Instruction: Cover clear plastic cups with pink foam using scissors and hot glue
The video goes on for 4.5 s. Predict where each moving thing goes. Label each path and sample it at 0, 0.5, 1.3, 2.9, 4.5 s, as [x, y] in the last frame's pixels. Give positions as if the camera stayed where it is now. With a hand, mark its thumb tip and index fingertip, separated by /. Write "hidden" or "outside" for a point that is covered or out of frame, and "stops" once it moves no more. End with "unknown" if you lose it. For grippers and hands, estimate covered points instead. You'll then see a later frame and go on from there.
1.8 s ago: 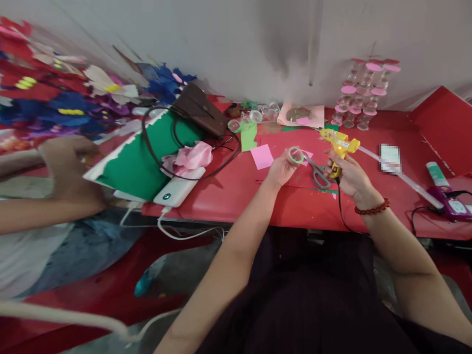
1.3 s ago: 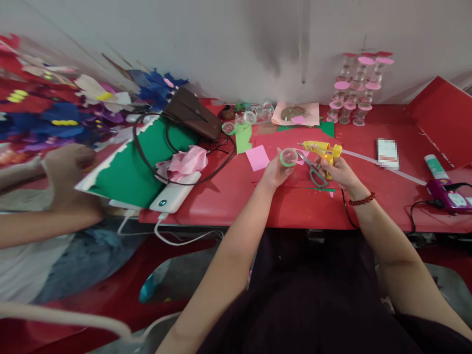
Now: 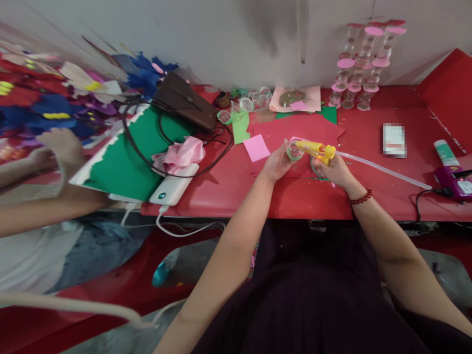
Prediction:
clear plastic cup with green rim: [294, 150] [295, 150] [292, 149] [284, 143] [294, 148]
left hand: [287, 141]/[294, 140] [286, 140]/[294, 141] [282, 138]/[292, 137] [273, 135]/[281, 137] [286, 140]/[293, 137]

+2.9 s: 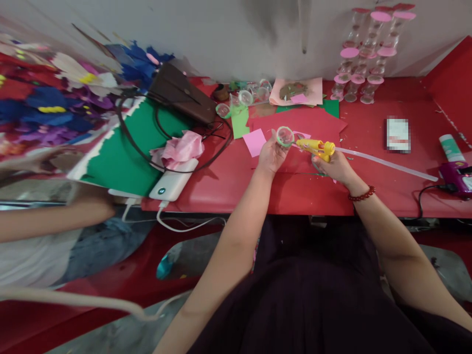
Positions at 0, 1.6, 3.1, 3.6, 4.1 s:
clear plastic cup with green rim: [285, 138] [295, 143] [290, 140] [279, 135] [282, 131]
yellow hot glue gun: hidden [320, 147] [316, 151] [352, 143] [355, 139]
left hand: [273, 129]/[281, 131] [287, 134]/[294, 131] [279, 130]/[284, 129] [267, 128]/[274, 128] [278, 132]/[276, 125]

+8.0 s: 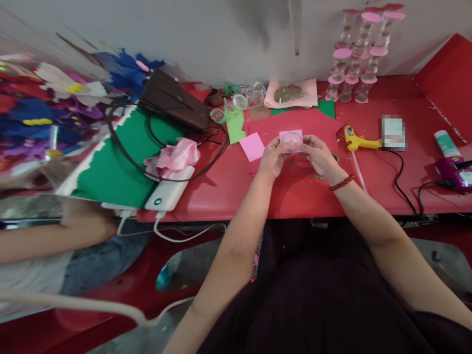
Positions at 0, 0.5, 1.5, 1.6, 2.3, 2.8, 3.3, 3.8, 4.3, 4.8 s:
left hand: [293, 142]/[290, 137] [293, 144]/[289, 138] [284, 135]/[290, 134] [276, 133]/[280, 137] [293, 145]/[291, 133] [294, 144]/[290, 135] [293, 144]/[289, 136] [292, 145]/[287, 132] [296, 146]/[291, 138] [294, 147]/[289, 140]

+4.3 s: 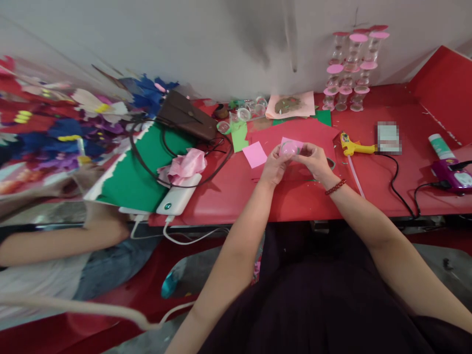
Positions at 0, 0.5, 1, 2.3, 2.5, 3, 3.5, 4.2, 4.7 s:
left hand: [293, 153]/[289, 145] [292, 153]/[287, 148] [291, 154]/[287, 147] [287, 149]/[286, 145] [288, 149]/[287, 143] [289, 151]/[288, 145] [288, 149]/[287, 144] [283, 143]/[283, 143] [282, 143]/[282, 145]
right hand: [288, 155]/[294, 151] [289, 155]/[297, 148] [288, 156]/[296, 149] [291, 152]/[296, 148] [297, 145]/[299, 148] [297, 145]/[300, 149] [297, 146]/[298, 150] [293, 151]/[296, 153] [294, 151]/[296, 155]

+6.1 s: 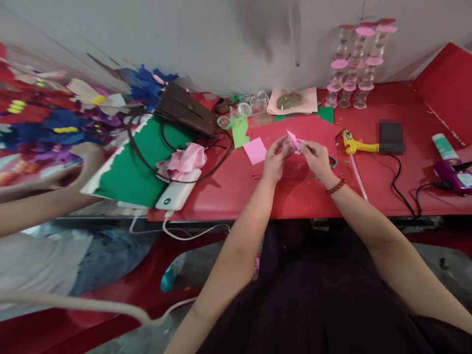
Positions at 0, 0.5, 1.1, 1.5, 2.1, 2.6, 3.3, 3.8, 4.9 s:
clear plastic cup with green rim: [289, 146] [284, 146] [290, 152] [295, 156] [301, 149] [288, 148] [301, 147] stops
pink foam square: [294, 141] [287, 137] [294, 145] [293, 149] [292, 149] [282, 146] [297, 143] [294, 144] [287, 144]
left hand: [290, 143]/[286, 137] [285, 144]/[280, 138] [289, 143]/[290, 141] [290, 141]/[290, 147] [286, 140]/[291, 145] [285, 142]/[292, 146] [293, 143]/[297, 154] [296, 144]/[292, 159] [283, 138]/[284, 145]
right hand: [298, 142]/[297, 150] [287, 159]/[278, 147] [294, 146]/[298, 145] [294, 143]/[298, 157] [306, 136]/[302, 149] [288, 154]/[291, 137] [297, 154]/[296, 140] [297, 154]/[297, 143] [293, 150]/[294, 143]

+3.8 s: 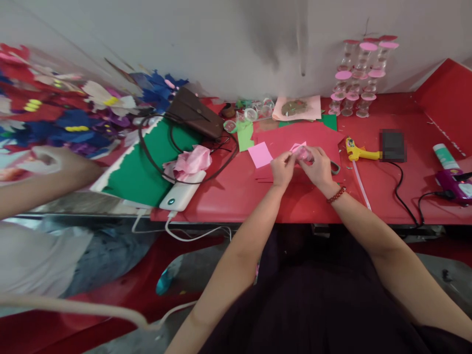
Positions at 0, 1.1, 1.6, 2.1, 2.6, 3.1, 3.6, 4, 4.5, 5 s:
clear plastic cup with green rim: [305, 155] [303, 154] [304, 151] [305, 151] [308, 149] [296, 151] [295, 155] stops
pink foam square: [299, 149] [291, 149] [300, 145] [291, 140] [296, 157] hidden hidden hidden hidden hidden
left hand: [300, 149]/[296, 164] [288, 143]/[288, 150] [300, 149]/[299, 147] [287, 141]/[286, 151] [291, 148]/[285, 142] [306, 155]/[299, 145] [299, 160]/[298, 152] [299, 160]/[294, 155] [301, 159]/[293, 156] [308, 158]/[297, 158]
right hand: [300, 159]/[301, 148] [297, 155]/[298, 148] [305, 148]/[306, 145] [306, 144]/[308, 150] [310, 144]/[308, 142] [302, 150]/[302, 143] [292, 162]/[293, 167] [290, 163]/[292, 166] [292, 160]/[295, 168] [294, 157]/[298, 166]

